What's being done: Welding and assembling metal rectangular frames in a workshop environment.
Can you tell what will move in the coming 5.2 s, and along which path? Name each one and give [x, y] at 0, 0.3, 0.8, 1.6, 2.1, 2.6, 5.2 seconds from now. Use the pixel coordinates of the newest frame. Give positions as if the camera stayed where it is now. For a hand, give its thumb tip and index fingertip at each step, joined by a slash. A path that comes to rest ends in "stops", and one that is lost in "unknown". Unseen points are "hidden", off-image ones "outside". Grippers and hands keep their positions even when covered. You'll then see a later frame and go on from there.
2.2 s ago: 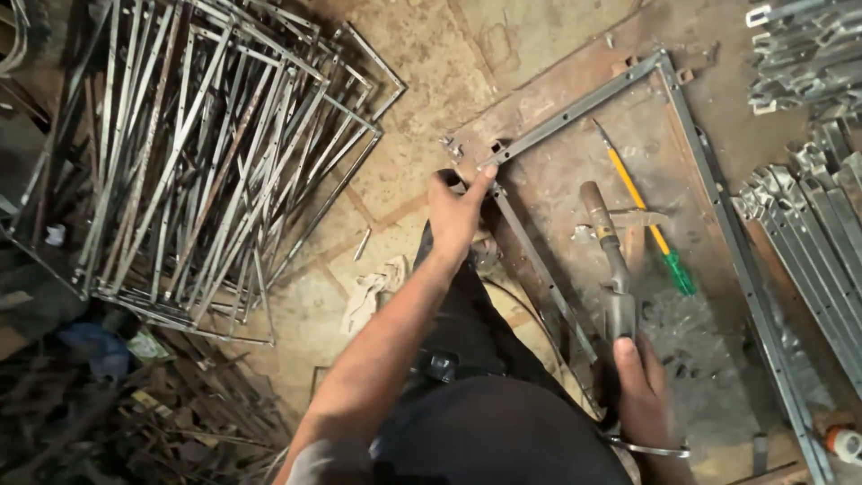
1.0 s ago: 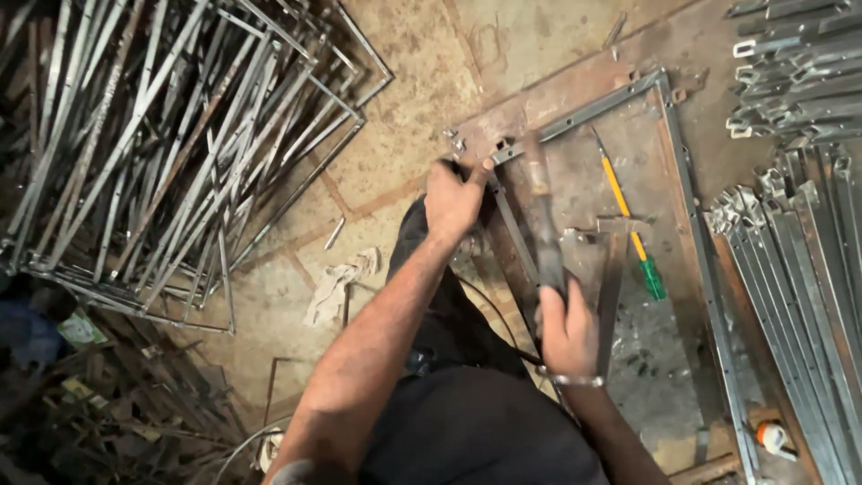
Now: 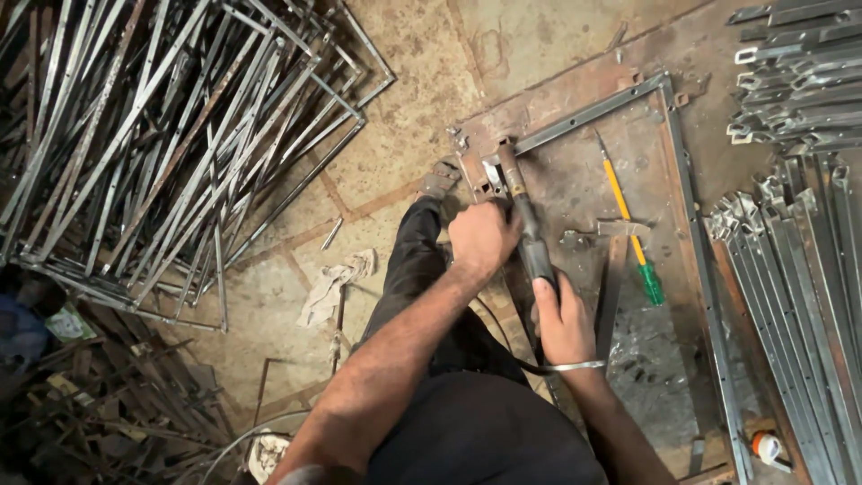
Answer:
welding torch: [529, 232] [550, 240] [573, 245] [536, 251] [534, 251] [530, 254] [537, 480]
left hand: [525, 211]/[506, 217] [516, 199]/[495, 216] [497, 161]/[467, 190] [394, 217]/[387, 236] [345, 254]/[337, 272] [363, 238]/[361, 255] [401, 251]/[375, 237]
right hand: [541, 281]/[541, 270] [554, 294]/[554, 283] [578, 298]/[570, 291] [550, 297]/[549, 296] [550, 297]/[547, 299] [543, 295]/[539, 296] outside/[516, 477]

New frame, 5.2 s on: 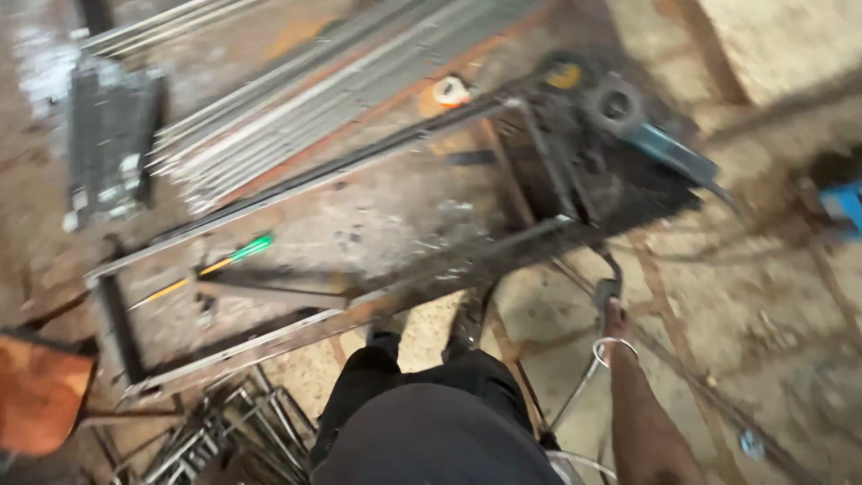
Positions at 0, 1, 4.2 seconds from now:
left hand: [247, 441]/[242, 458] [124, 325]/[121, 335] unknown
right hand: [610, 298]/[612, 307] [399, 265]/[412, 248] [593, 315]/[624, 308]

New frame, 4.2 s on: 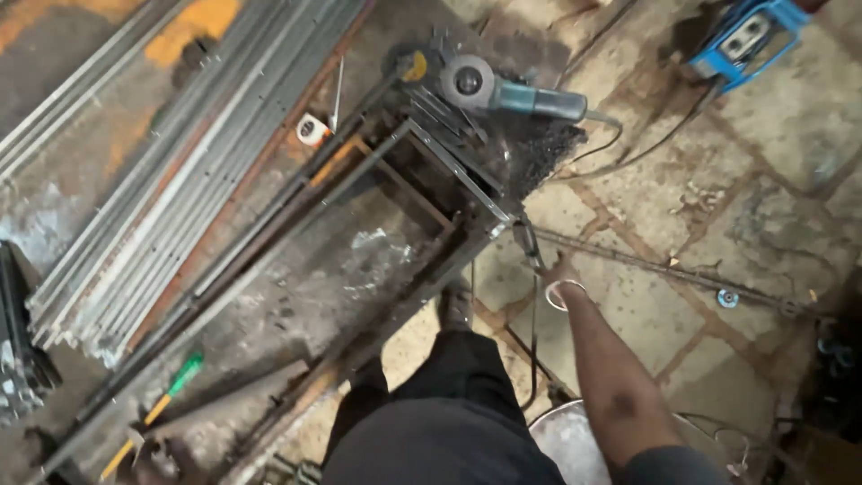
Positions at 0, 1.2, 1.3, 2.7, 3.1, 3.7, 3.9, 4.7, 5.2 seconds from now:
welding torch: [531, 248] [570, 287] [557, 286] [535, 272] [544, 276] stops
right hand: [531, 268]/[555, 248] [578, 322]/[570, 340] [564, 317]/[556, 335] [537, 296]/[526, 307] [549, 307]/[544, 327] [545, 301]/[537, 318] [544, 299]/[538, 317] [549, 303]/[541, 319] [550, 305]/[542, 320]

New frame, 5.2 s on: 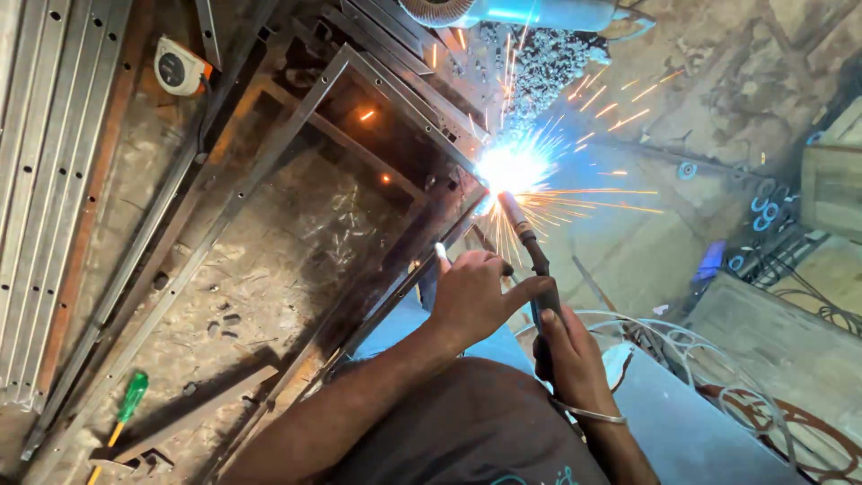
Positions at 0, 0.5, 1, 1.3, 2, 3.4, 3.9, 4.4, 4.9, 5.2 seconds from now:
welding torch: [540, 269] [554, 253] [439, 157] [418, 132] [408, 124] [410, 130] [410, 136] [407, 138] [446, 153] [440, 214]
left hand: [549, 289]/[503, 286] [534, 285]/[496, 273] [411, 155]/[381, 142] [410, 151]/[394, 147] [385, 138]/[403, 149] [396, 145]/[410, 155] [394, 149]/[406, 154] [395, 153]/[406, 153] [410, 159]/[405, 159] [376, 173]/[406, 169]
right hand: [548, 313]/[536, 322] [558, 300]/[544, 289] [459, 211]/[458, 231] [435, 183]/[436, 206] [425, 174]/[427, 196] [425, 179]/[427, 205] [429, 183]/[433, 213] [422, 185]/[428, 211] [458, 201]/[457, 220] [474, 283]/[469, 284]

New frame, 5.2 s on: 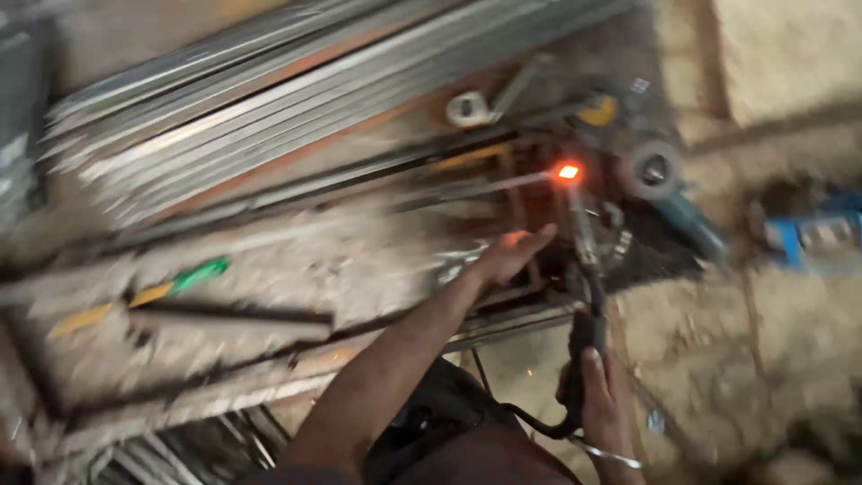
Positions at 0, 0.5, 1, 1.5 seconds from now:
welding torch: [590, 290] [348, 371] [88, 472] [91, 454]
rectangular metal tube frame: [296, 303] [296, 303] [329, 240] [314, 256]
left hand: [545, 239]/[544, 253] [224, 439]/[251, 414] [85, 468]/[125, 424] [83, 461]/[124, 417]
right hand: [590, 350]/[572, 354] [386, 403]/[402, 418] outside/[159, 483] [100, 481]/[147, 462]

